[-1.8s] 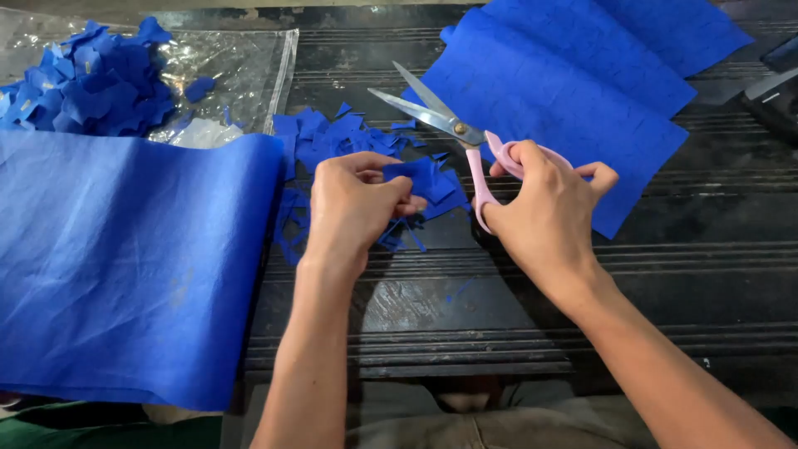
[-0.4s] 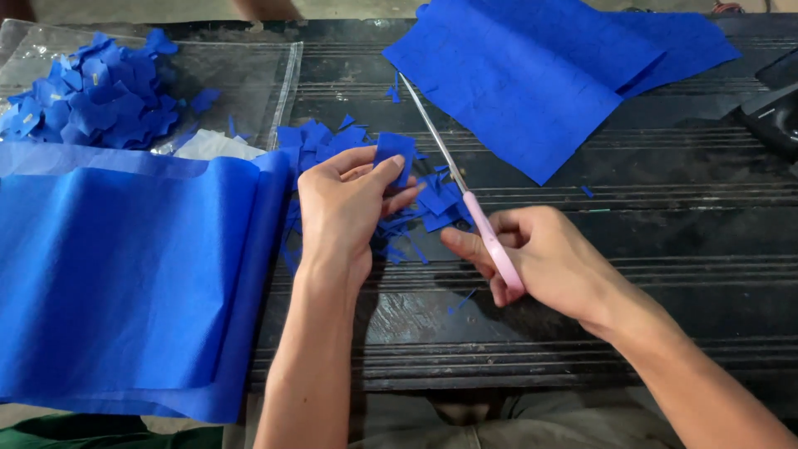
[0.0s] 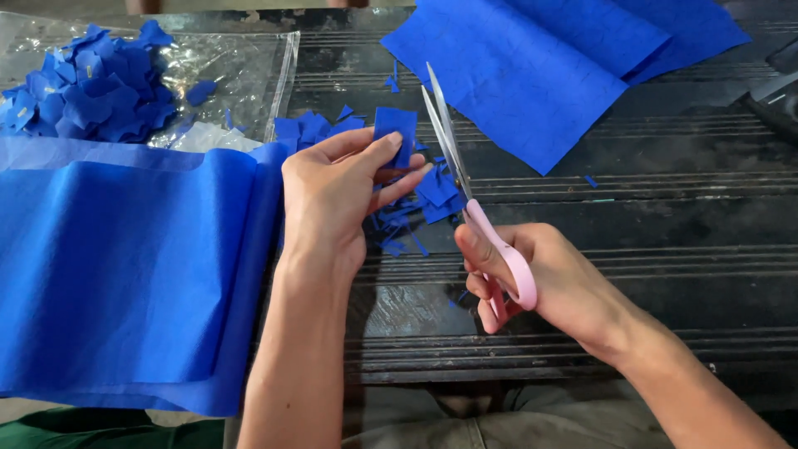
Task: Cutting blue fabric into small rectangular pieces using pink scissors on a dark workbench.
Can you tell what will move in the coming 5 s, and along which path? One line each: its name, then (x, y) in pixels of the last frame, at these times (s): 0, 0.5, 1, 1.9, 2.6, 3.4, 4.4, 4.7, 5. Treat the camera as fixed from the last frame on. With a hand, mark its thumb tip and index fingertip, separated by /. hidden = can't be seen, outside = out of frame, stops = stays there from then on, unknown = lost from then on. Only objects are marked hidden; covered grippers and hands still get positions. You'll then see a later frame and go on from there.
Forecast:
pink-handled scissors: (469, 197) (450, 209) (456, 202) (475, 200) (473, 203) (475, 205) stops
small blue fabric piece: (394, 137) (394, 115) (404, 114) (423, 113) (423, 115) (423, 118) (429, 133) stops
left hand: (401, 135)/(398, 139) (401, 135)/(377, 123) (416, 129)/(401, 130) (430, 127)/(418, 132) (434, 131)/(414, 135) (436, 132)/(423, 136) (440, 142)/(432, 143) stops
right hand: (456, 230)/(480, 280) (439, 246)/(472, 297) (442, 240)/(474, 284) (472, 235)/(492, 283) (474, 242)/(492, 287) (481, 247)/(501, 299) (479, 256)/(497, 304) (478, 257)/(502, 301) (473, 255)/(505, 300)

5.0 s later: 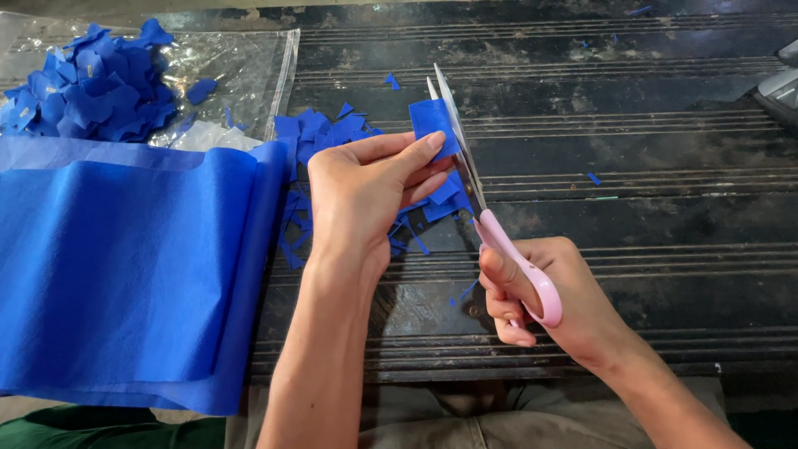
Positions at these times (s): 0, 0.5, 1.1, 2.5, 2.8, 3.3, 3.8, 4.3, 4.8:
pink-handled scissors: (479, 207) (477, 208) (504, 190) (485, 201) (484, 201) (480, 203) (491, 201) (480, 210) (479, 212)
small blue fabric piece: (433, 128) (430, 131) (411, 132) (434, 121) (432, 122) (427, 127) (414, 130) (407, 117) (422, 115)
left hand: (444, 137)/(430, 138) (443, 139)/(429, 141) (413, 146)/(417, 141) (454, 130)/(434, 146) (453, 131)/(432, 145) (449, 133)/(430, 151) (431, 136)/(393, 132) (412, 131)/(406, 133) (427, 130)/(420, 129)
right hand: (477, 253)/(509, 298) (474, 255)/(511, 296) (473, 258)/(532, 282) (490, 249)/(498, 288) (485, 249)/(497, 286) (476, 249)/(506, 290) (490, 239)/(505, 294) (484, 255)/(509, 293) (484, 259)/(507, 294)

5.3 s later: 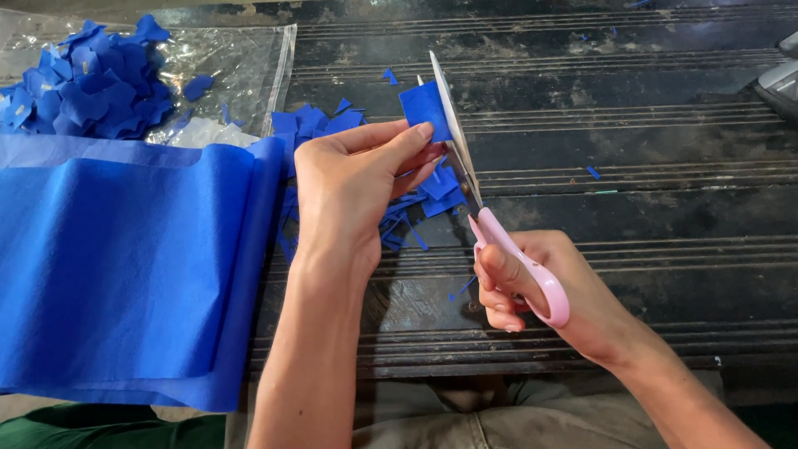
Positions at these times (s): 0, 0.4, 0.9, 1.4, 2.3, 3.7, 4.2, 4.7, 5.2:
small blue fabric piece: (425, 112) (426, 108) (426, 107) (424, 106) (422, 108) (434, 117) (436, 114) (434, 115) (412, 102)
left hand: (433, 128)/(425, 129) (433, 125)/(425, 128) (436, 123)/(428, 125) (433, 122)/(428, 124) (432, 122)/(427, 125) (430, 121)/(433, 130) (433, 117)/(436, 127) (432, 119)/(433, 127) (406, 121)/(405, 109)
right hand: (479, 249)/(498, 292) (487, 251)/(499, 292) (479, 246)/(504, 292) (477, 247)/(514, 291) (470, 251)/(519, 290) (482, 243)/(504, 296) (481, 242)/(516, 290) stops

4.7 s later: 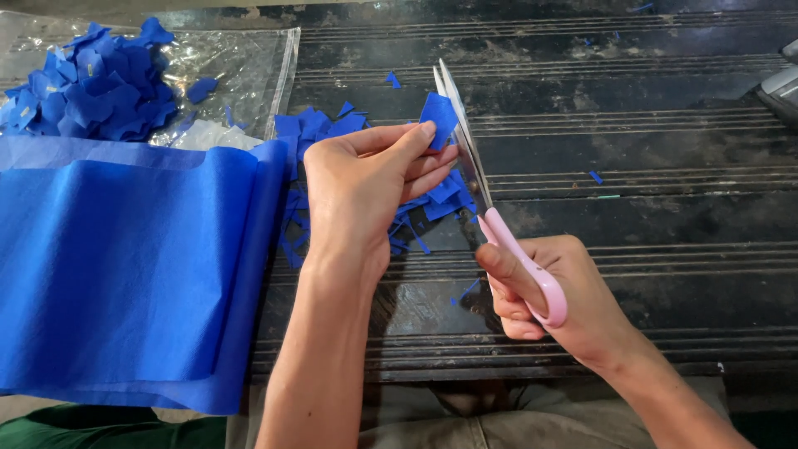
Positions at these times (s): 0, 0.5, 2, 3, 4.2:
small blue fabric piece: (438, 120) (416, 107) (452, 104) (438, 105) (447, 113)
left hand: (436, 124)/(436, 132) (410, 126)/(409, 113) (443, 116)/(434, 116) (420, 106)/(416, 101) (435, 112)/(429, 110)
right hand: (479, 249)/(527, 291) (489, 245)/(522, 293) (489, 242)/(499, 292) (503, 263)/(513, 307) (487, 252)/(516, 301)

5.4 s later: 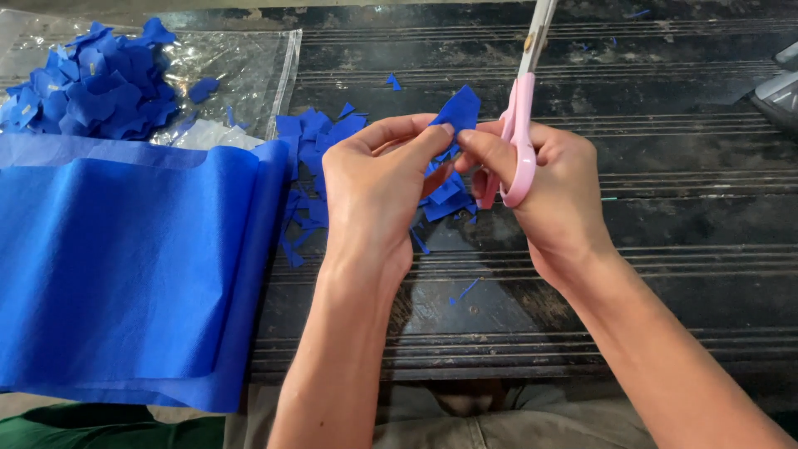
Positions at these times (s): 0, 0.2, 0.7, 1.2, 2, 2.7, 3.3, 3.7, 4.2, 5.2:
pink-handled scissors: (524, 77) (523, 75) (524, 84) (534, 82) (533, 83) (500, 145) (484, 179) (484, 181) (483, 184) (483, 188)
small blue fabric piece: (456, 116) (456, 115) (457, 125) (465, 125) (457, 114) (433, 104) (439, 107) (444, 106) (445, 109) (446, 116)
left hand: (449, 127)/(445, 124) (451, 127)/(443, 123) (452, 127)/(447, 128) (460, 128)/(464, 126) (448, 117)/(444, 112) (430, 110)/(424, 100) (441, 104)/(437, 101) (445, 101)/(447, 107) (444, 102)/(441, 108) (446, 110)/(443, 114)
right hand: (463, 135)/(462, 152) (465, 131)/(467, 167) (466, 139)/(473, 171) (473, 142)/(486, 162) (475, 148)/(492, 166) (463, 204)/(502, 249) (469, 225)/(470, 284) (477, 225)/(472, 283) (476, 226)/(478, 287) (479, 229)/(484, 296)

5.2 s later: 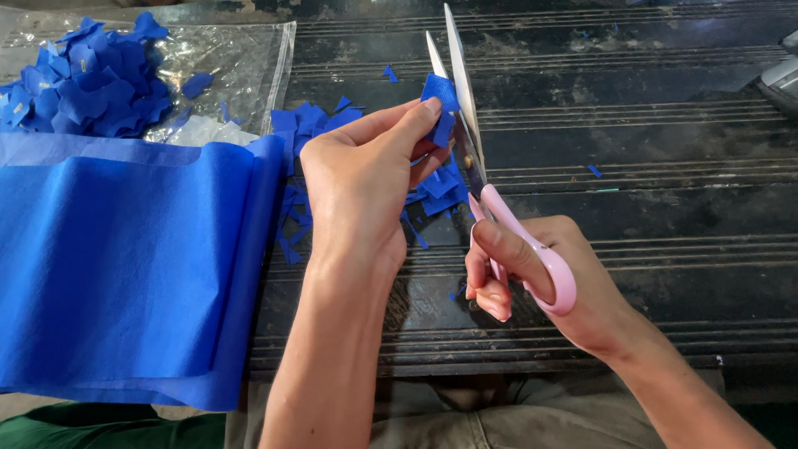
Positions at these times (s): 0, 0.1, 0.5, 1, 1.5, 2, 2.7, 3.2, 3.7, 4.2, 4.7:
pink-handled scissors: (478, 182) (476, 181) (498, 172) (479, 194) (474, 198) (477, 191) (479, 188) (479, 190) (477, 193) (481, 190) (500, 181)
small blue fabric piece: (439, 109) (438, 106) (427, 100) (407, 105) (417, 102) (426, 101) (428, 97) (427, 100) (424, 103) (420, 103) (416, 101)
left hand: (439, 102)/(436, 107) (437, 100)/(435, 105) (426, 98)/(424, 99) (420, 114)/(419, 113) (436, 113)/(416, 124) (443, 111)/(433, 121) (443, 105)/(433, 118) (442, 110)/(433, 125) (442, 112)/(432, 128) (439, 111)/(413, 124) (433, 112)/(426, 115)
right hand: (474, 225)/(480, 292) (474, 224)/(480, 293) (494, 206)/(483, 279) (475, 238)/(483, 300) (474, 245)/(478, 302) (488, 234)/(475, 301) (494, 231)/(476, 297) (494, 232)/(478, 297) (491, 235)/(481, 299) (494, 234)/(484, 299) (502, 213)/(491, 283)

